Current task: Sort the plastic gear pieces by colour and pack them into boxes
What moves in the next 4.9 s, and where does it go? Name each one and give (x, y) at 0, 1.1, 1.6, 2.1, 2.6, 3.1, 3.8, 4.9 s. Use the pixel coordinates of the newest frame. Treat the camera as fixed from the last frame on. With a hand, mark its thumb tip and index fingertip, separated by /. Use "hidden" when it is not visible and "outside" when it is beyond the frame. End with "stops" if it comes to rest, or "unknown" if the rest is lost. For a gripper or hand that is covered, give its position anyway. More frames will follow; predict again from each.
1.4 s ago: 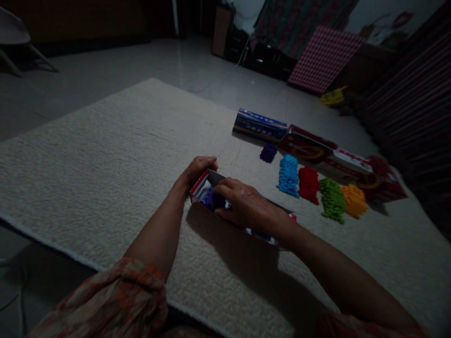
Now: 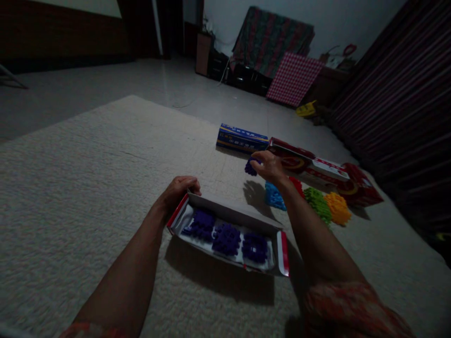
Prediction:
purple gear piece: (252, 165) hidden hidden hidden hidden hidden hidden (199, 224)
right hand: (252, 162)/(250, 158) (203, 217)/(191, 220) (202, 218)/(195, 226) (202, 219)/(194, 223) (198, 224)/(193, 228) (197, 227)/(188, 229) (198, 226)/(195, 232) (218, 235)/(214, 232)

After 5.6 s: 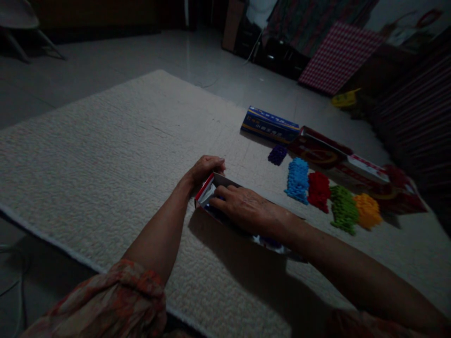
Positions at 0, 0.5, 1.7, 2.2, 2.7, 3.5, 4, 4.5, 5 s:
purple gear piece: hidden hidden (222, 206) (227, 204) (233, 202) (225, 206) (227, 205) (229, 203) (227, 206)
right hand: (223, 206)/(212, 208) (220, 206)/(213, 208) (235, 205)/(223, 206) (224, 200)/(215, 205) (249, 204)/(232, 201) (258, 226)/(239, 217) (221, 207)/(219, 208) (244, 211)/(227, 191) (282, 238)/(275, 220)

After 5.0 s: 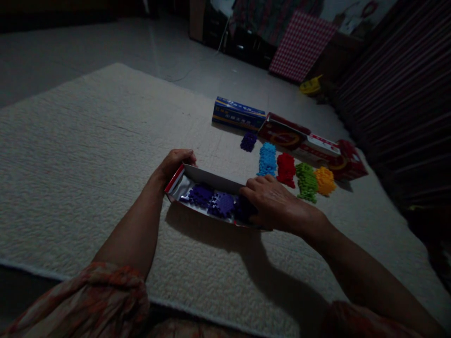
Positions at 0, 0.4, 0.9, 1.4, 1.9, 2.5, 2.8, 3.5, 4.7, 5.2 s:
purple gear piece: (201, 194) (201, 194) (201, 194) (201, 194) (201, 194) (201, 194) (201, 194) hidden (202, 190) (219, 169)
right hand: (253, 214)/(246, 200) (245, 220)/(245, 201) (240, 222)/(247, 204) (233, 207)/(218, 206) (232, 213)/(219, 204) (230, 215)/(222, 200) (228, 213)/(223, 202) (201, 190)/(194, 196) (212, 181)/(205, 186) (224, 172)/(216, 162)

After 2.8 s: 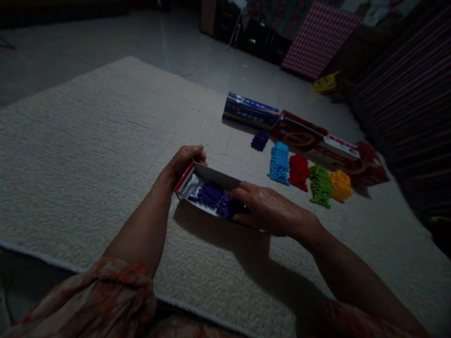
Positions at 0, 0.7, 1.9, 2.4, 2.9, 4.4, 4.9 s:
purple gear piece: (210, 195) hidden (213, 190) (232, 169) (255, 193) (259, 209) (257, 210)
right hand: (238, 215)/(233, 203) (211, 190)/(204, 195) (224, 182)/(216, 187) (237, 173)/(229, 162) (259, 198)/(252, 183) (269, 217)/(263, 205) (266, 214)/(260, 209)

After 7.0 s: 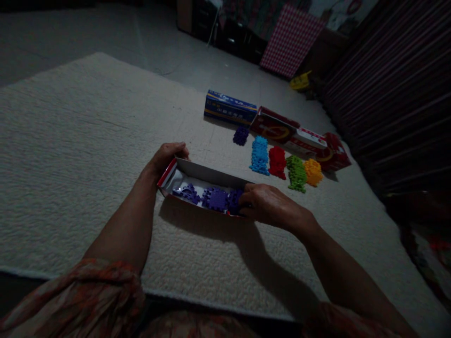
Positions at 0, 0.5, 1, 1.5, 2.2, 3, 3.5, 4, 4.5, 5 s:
purple gear piece: (236, 199) (237, 198) (244, 188) (236, 182) (239, 197) (243, 191) (241, 198) (220, 196) (215, 197) (214, 198)
right hand: (245, 209)/(246, 211) (247, 200)/(247, 204) (254, 178)/(249, 182) (246, 182)/(241, 184) (253, 195)/(248, 195) (258, 190)/(255, 190) (253, 191)/(250, 195) (227, 189)/(227, 196) (227, 190)/(223, 195) (225, 192)/(222, 192)

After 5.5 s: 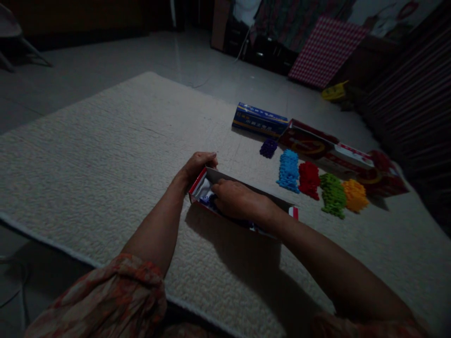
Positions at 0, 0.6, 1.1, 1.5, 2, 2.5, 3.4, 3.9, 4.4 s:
purple gear piece: (210, 200) (209, 201) (208, 202) (214, 193) (234, 185) (268, 212) (265, 216) stops
right hand: (217, 197)/(214, 200) (218, 199)/(216, 200) (216, 203)/(214, 207) (224, 195)/(217, 194) (242, 191)/(237, 190) (281, 213)/(268, 210) (283, 215)/(276, 219) (280, 216)/(274, 219) (275, 214)/(271, 220)

